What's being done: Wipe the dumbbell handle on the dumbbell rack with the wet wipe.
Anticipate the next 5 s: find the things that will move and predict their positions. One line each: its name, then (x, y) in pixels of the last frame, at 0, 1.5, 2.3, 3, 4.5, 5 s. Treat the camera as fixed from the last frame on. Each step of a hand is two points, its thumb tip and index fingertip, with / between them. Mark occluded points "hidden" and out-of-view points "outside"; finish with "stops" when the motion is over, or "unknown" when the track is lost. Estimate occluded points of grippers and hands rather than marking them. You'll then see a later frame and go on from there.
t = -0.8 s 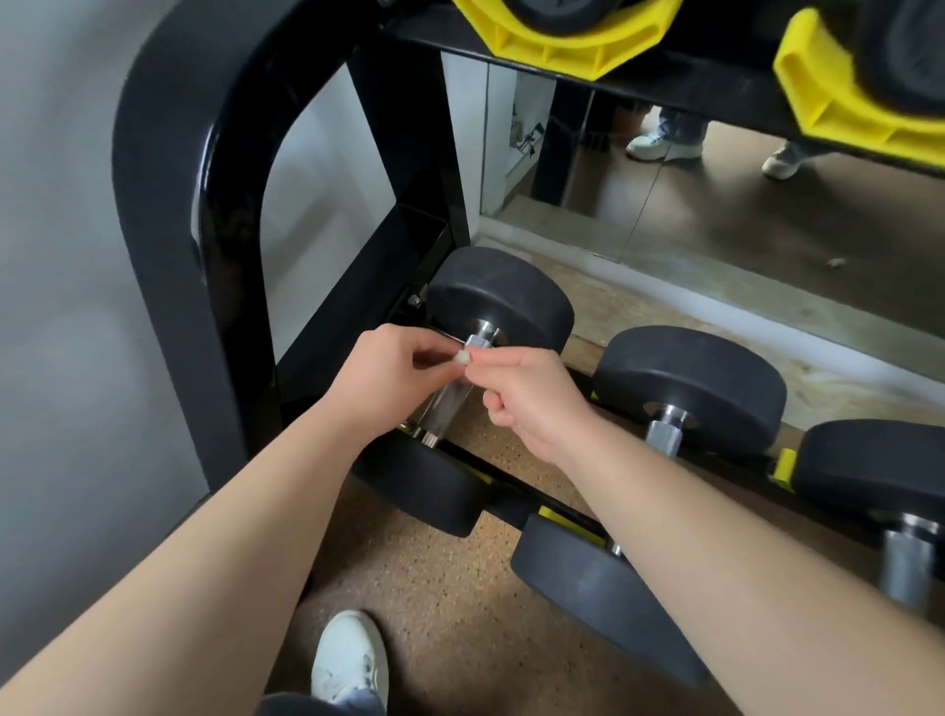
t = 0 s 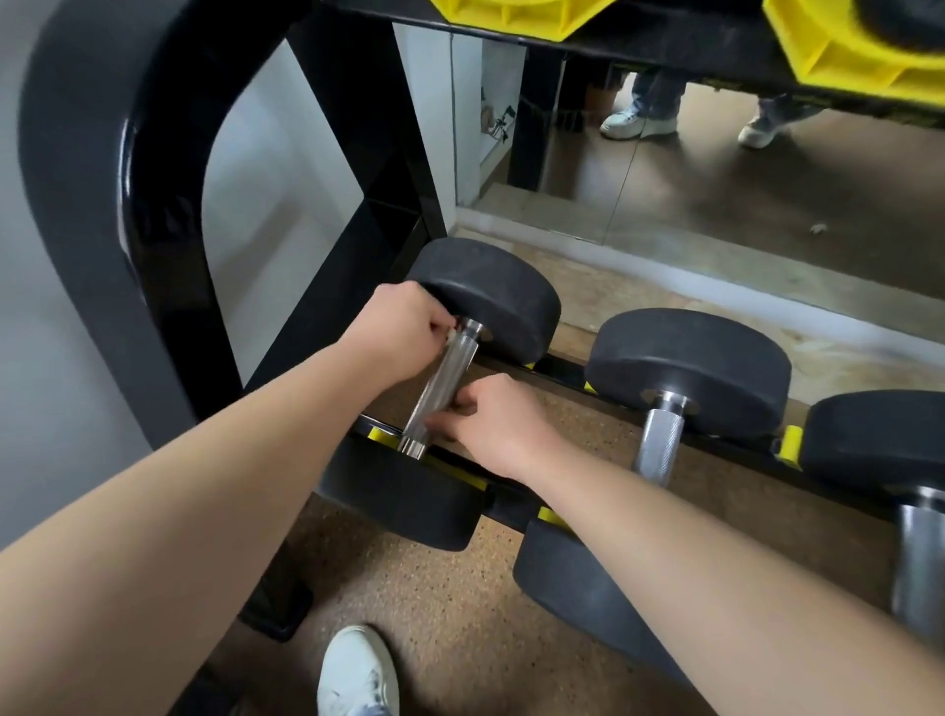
small crumpled white wet wipe: hidden (437, 346) (446, 426) hidden (430, 354) (439, 355)
left hand: (435, 324)/(455, 332) (445, 364)/(460, 366) (433, 420)/(445, 431) (433, 357)/(441, 355) (403, 355)/(416, 353) (396, 391)/(420, 371)
right hand: (424, 414)/(437, 416) (481, 373)/(474, 390) (505, 385)/(483, 402) (497, 396)/(474, 402) (438, 349)/(442, 364) (441, 348)/(444, 353)

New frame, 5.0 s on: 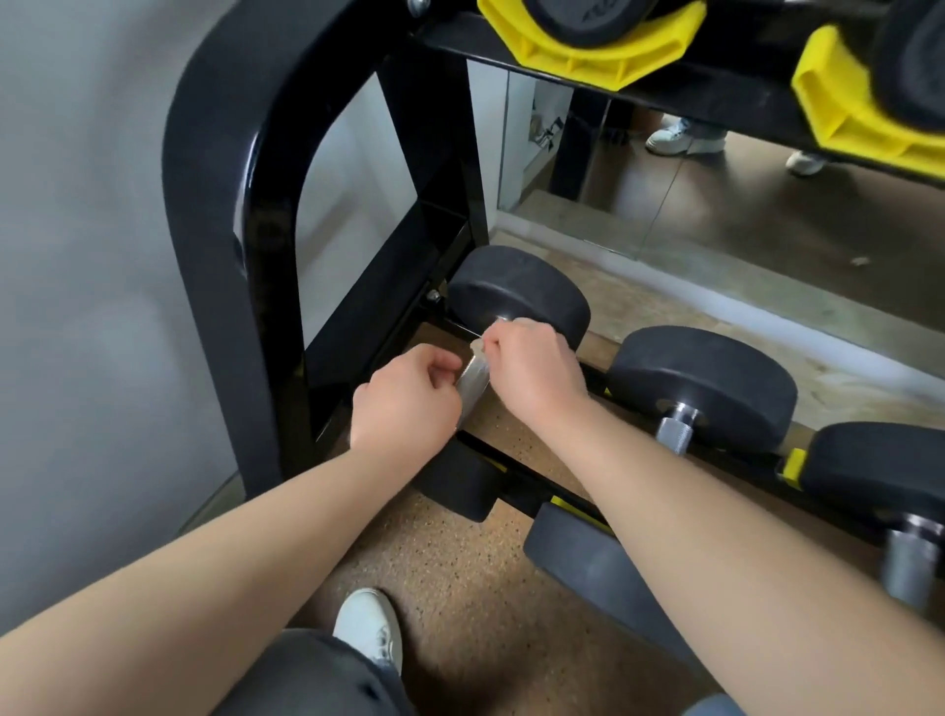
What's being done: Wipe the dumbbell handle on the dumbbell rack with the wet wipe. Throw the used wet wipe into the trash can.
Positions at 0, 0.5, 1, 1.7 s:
small crumpled white wet wipe: (477, 348) (473, 360) (387, 425) (175, 584)
left hand: (438, 375)/(461, 361) (434, 369)/(449, 348) (439, 370)/(461, 340) (114, 636)/(120, 569)
right hand: (480, 342)/(482, 347) (483, 358)/(477, 347) (489, 366)/(518, 378) (151, 568)/(120, 538)

